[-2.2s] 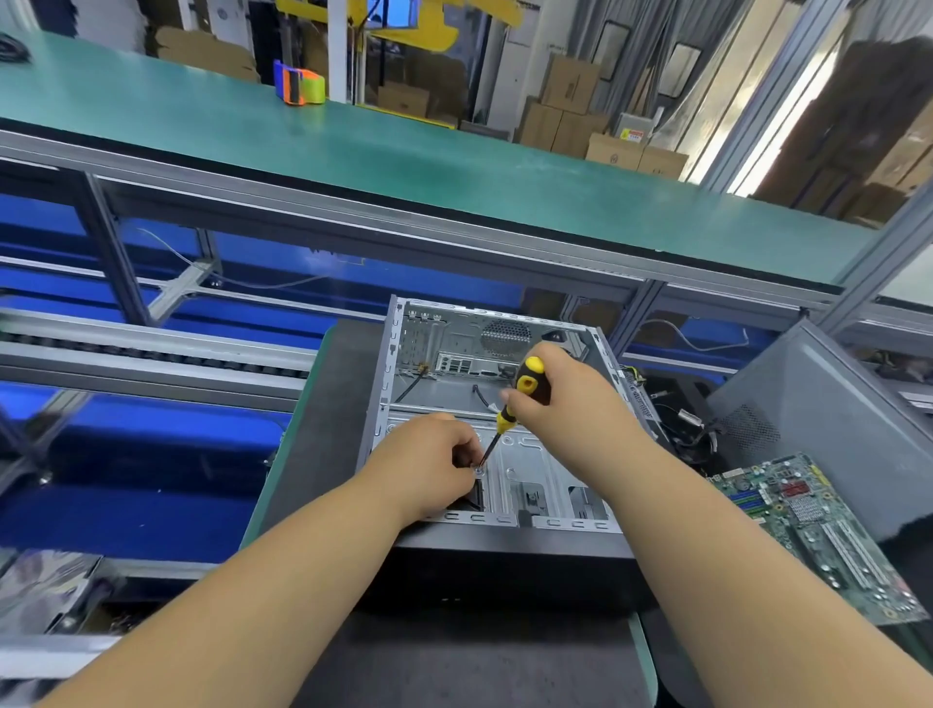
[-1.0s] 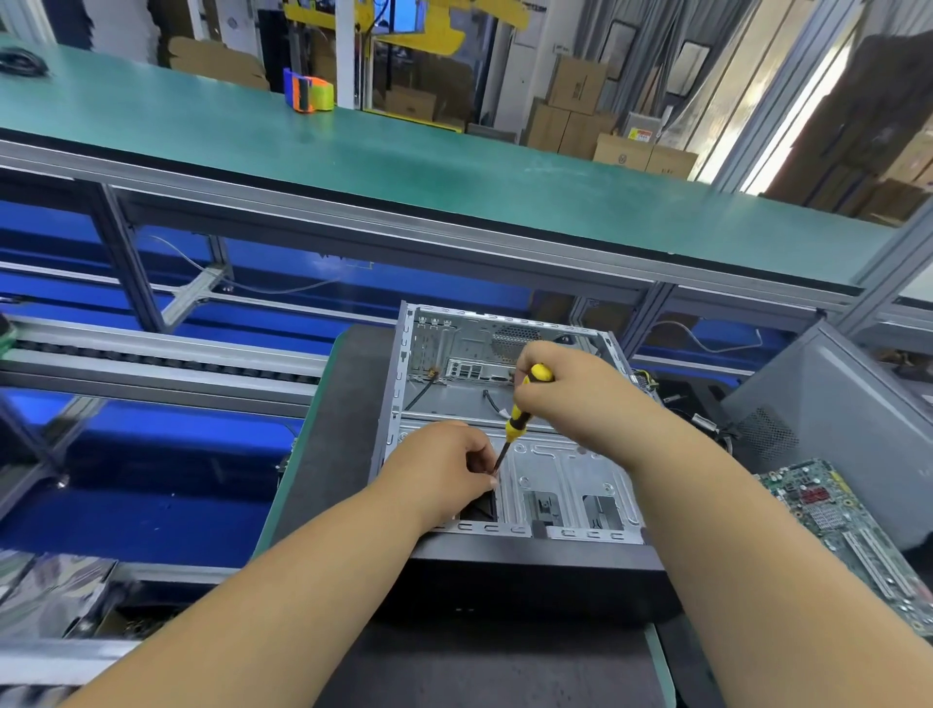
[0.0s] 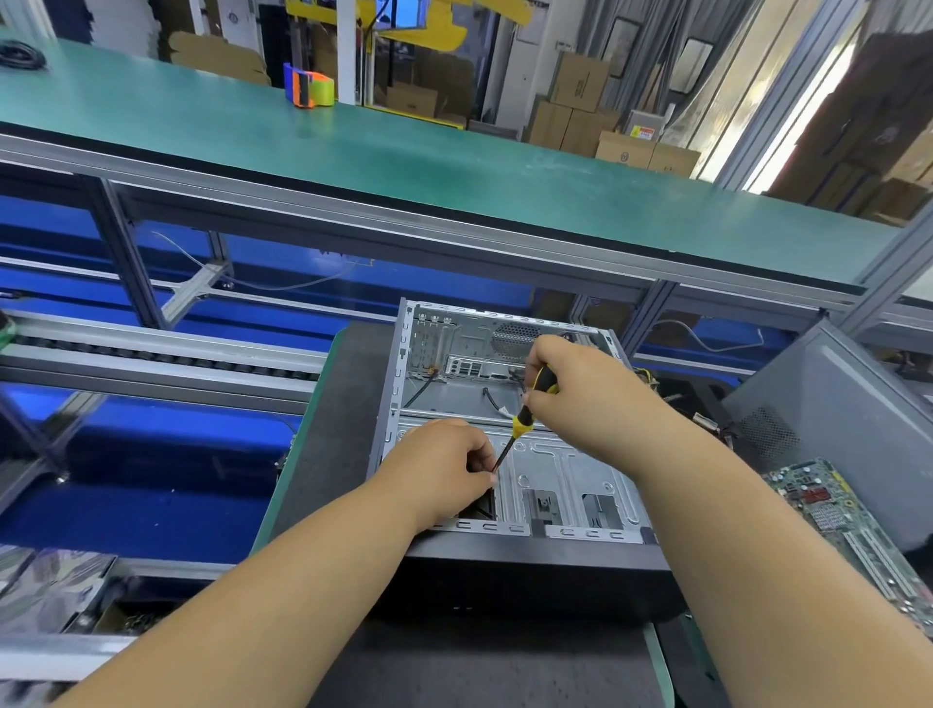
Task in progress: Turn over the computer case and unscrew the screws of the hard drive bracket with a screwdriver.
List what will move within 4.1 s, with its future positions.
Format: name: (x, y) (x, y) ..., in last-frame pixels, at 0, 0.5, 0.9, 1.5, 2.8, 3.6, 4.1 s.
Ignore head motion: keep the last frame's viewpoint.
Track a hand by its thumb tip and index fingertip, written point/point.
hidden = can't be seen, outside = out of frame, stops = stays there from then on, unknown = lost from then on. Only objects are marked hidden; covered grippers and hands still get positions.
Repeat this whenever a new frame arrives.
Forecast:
left hand: (494, 476)/(488, 474) (497, 475)/(487, 475) (493, 478)/(486, 473) (492, 478)/(491, 471) (496, 475)/(491, 469) (493, 476)/(491, 470) (507, 467)/(506, 467)
right hand: (527, 389)/(531, 384) (514, 388)/(518, 386) (492, 378)/(503, 390) (495, 370)/(528, 384) (505, 369)/(529, 381) (519, 380)/(524, 378) (522, 392)/(514, 402)

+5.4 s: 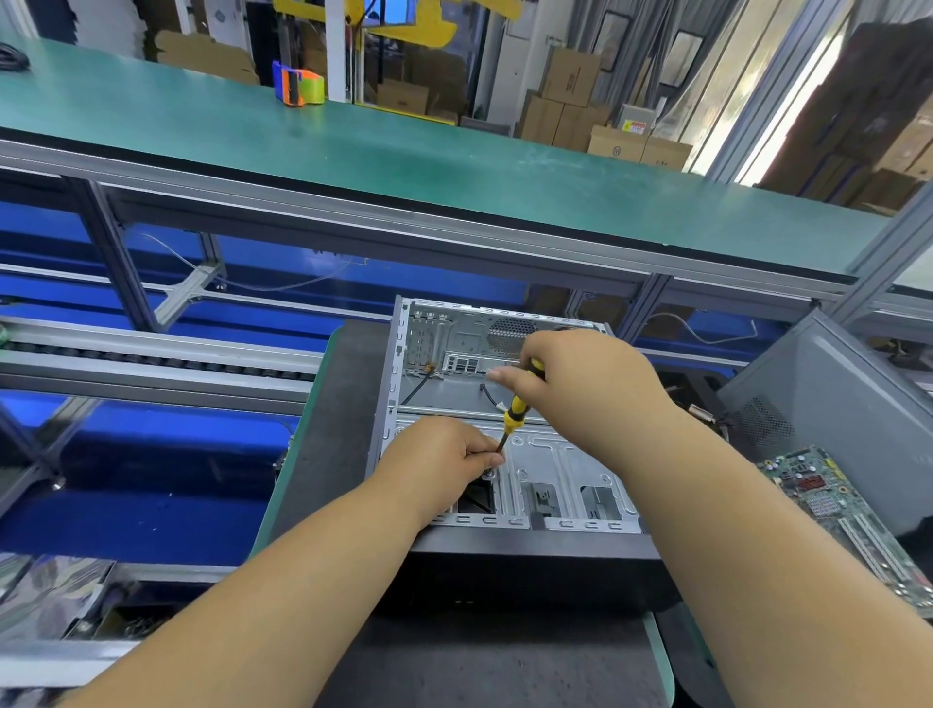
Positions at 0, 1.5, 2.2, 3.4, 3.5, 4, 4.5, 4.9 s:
left hand: (501, 452)/(503, 453) (496, 471)/(492, 468) (492, 470)/(491, 462) (492, 471)/(490, 467) (492, 469)/(493, 467) (494, 470)/(494, 467) (490, 467)/(490, 467) (494, 462)/(489, 466)
right hand: (491, 362)/(533, 378) (523, 380)/(518, 384) (516, 383)/(514, 380) (500, 366)/(528, 380) (513, 373)/(521, 376) (514, 368)/(516, 375) (515, 378)/(506, 372) (507, 374)/(512, 374)

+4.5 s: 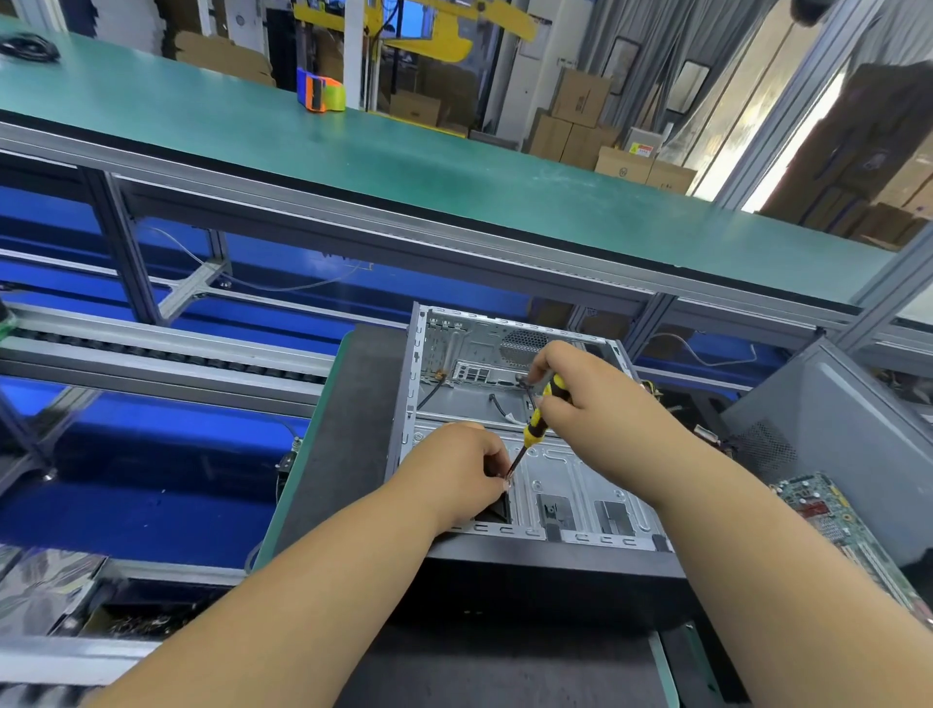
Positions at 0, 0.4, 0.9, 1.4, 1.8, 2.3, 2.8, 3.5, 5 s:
yellow and black screwdriver: (538, 423) (535, 421) (544, 423) (546, 427) (555, 428) (549, 424) (562, 394) (736, 413) (605, 420)
left hand: (506, 478)/(508, 479) (511, 473)/(507, 477) (513, 475)/(505, 474) (501, 482)/(509, 474) (507, 481)/(516, 478) (511, 480)/(517, 481) (498, 445)/(505, 444) (651, 453)/(657, 455) (568, 486)/(565, 466)
right hand: (541, 391)/(533, 385) (533, 387)/(539, 386) (543, 390)/(551, 387) (542, 391)/(549, 391) (539, 384)/(552, 393) (539, 390)/(534, 369) (571, 365)/(569, 356) (752, 415)/(742, 422) (618, 427)/(613, 424)

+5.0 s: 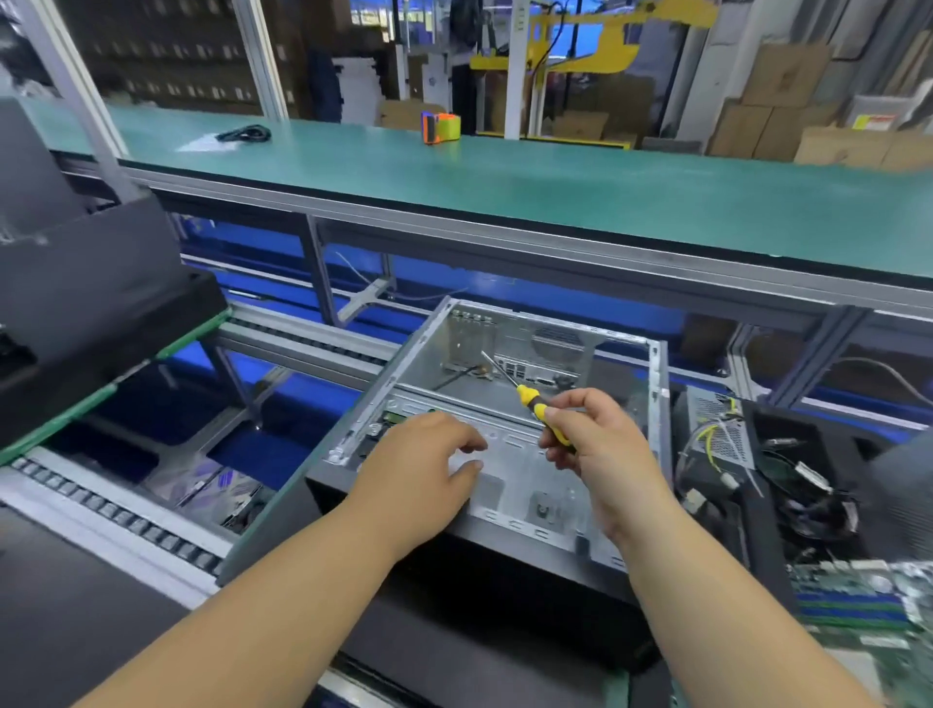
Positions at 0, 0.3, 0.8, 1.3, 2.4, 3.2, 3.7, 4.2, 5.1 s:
yellow and black screwdriver: (532, 401) (452, 386) (422, 389) (409, 357) (387, 345) (395, 344) (382, 344) (384, 349) (379, 344)
left hand: (479, 459)/(486, 441) (375, 411)/(377, 378) (367, 429)/(373, 391) (390, 405)/(392, 381) (403, 401)/(393, 393) (399, 397)/(396, 383) (395, 397)/(396, 388) (397, 391)/(395, 377) (400, 348)/(389, 336)
right hand: (545, 410)/(542, 407) (466, 397)/(467, 391) (438, 373)/(440, 384) (412, 329)/(422, 346) (380, 324)/(399, 323) (391, 320)/(401, 314) (362, 307)/(390, 318) (379, 316)/(376, 318) (357, 297)/(391, 306)

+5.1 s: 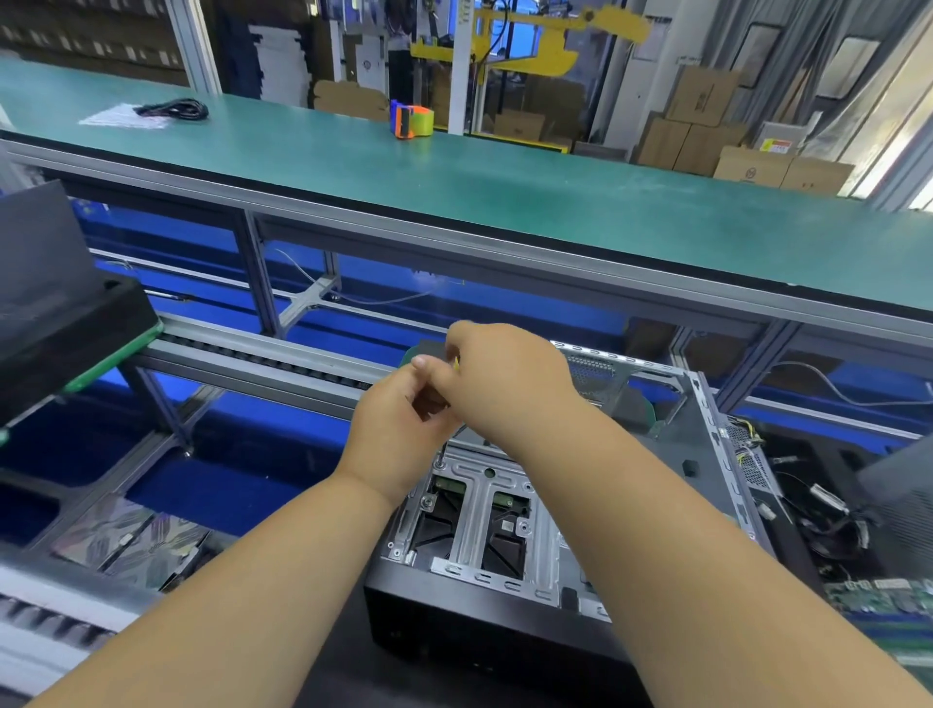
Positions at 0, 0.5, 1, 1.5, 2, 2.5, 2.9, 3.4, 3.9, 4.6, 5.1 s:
yellow and black screwdriver: (445, 404) (455, 410) (445, 401) (452, 400) (452, 404) (449, 397) (451, 399) (451, 397) (456, 397) (460, 387) (462, 399)
left hand: (466, 406)/(460, 396) (459, 398)/(476, 379) (465, 414)/(442, 405) (456, 407)/(476, 382) (463, 420)/(456, 408) (454, 402)/(470, 381) (465, 409)/(446, 404) (449, 405)/(465, 380) (468, 412)/(455, 395) (462, 410)/(471, 397) (460, 407)/(470, 382)
right hand: (419, 348)/(456, 357) (448, 363)/(449, 363) (422, 366)/(461, 357) (457, 368)/(436, 361) (435, 363)/(449, 358) (454, 372)/(434, 358) (435, 365)/(445, 347) (470, 367)/(429, 352) (448, 372)/(446, 351) (437, 382)/(446, 345) (472, 375)/(448, 349)

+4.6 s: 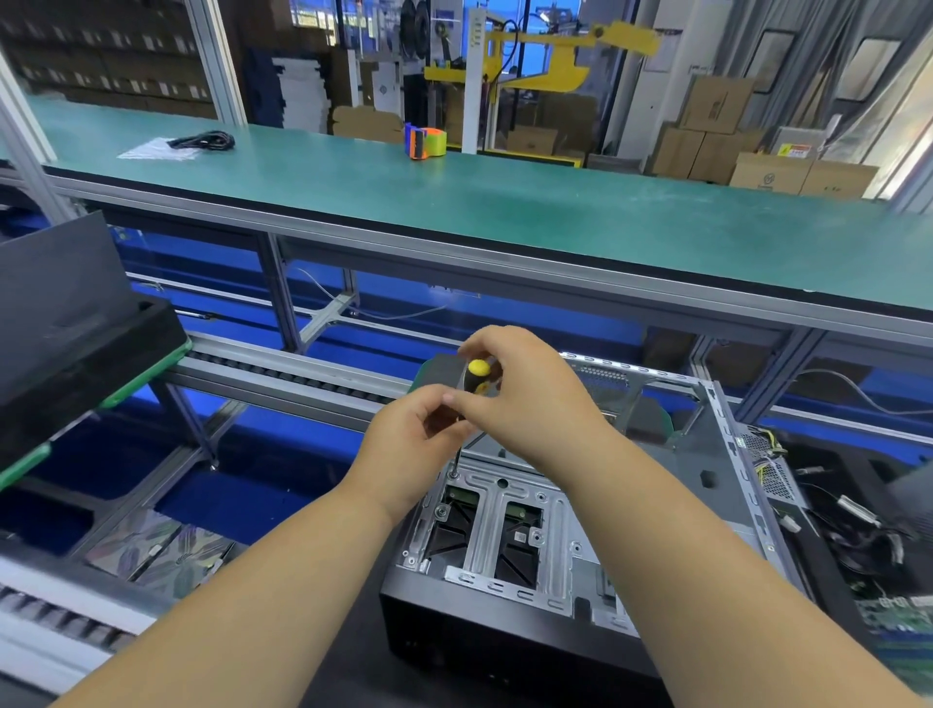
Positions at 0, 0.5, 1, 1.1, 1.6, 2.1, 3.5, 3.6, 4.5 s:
yellow and black screwdriver: (471, 399) (472, 409) (459, 409) (459, 410) (468, 409) (471, 408) (588, 381) (592, 375) outside
left hand: (473, 420)/(481, 407) (471, 417)/(481, 394) (472, 420)/(468, 411) (474, 424)/(461, 416) (467, 416)/(489, 394) (473, 426)/(481, 408) (490, 445)/(495, 441) (504, 437)/(511, 429) (800, 531)/(833, 548)
right hand: (448, 394)/(456, 358) (482, 386)/(458, 362) (443, 398)/(459, 357) (442, 393)/(470, 367) (479, 383)/(458, 357) (451, 397)/(469, 399) (581, 349)/(583, 351) (577, 370)/(570, 357) (888, 541)/(910, 564)

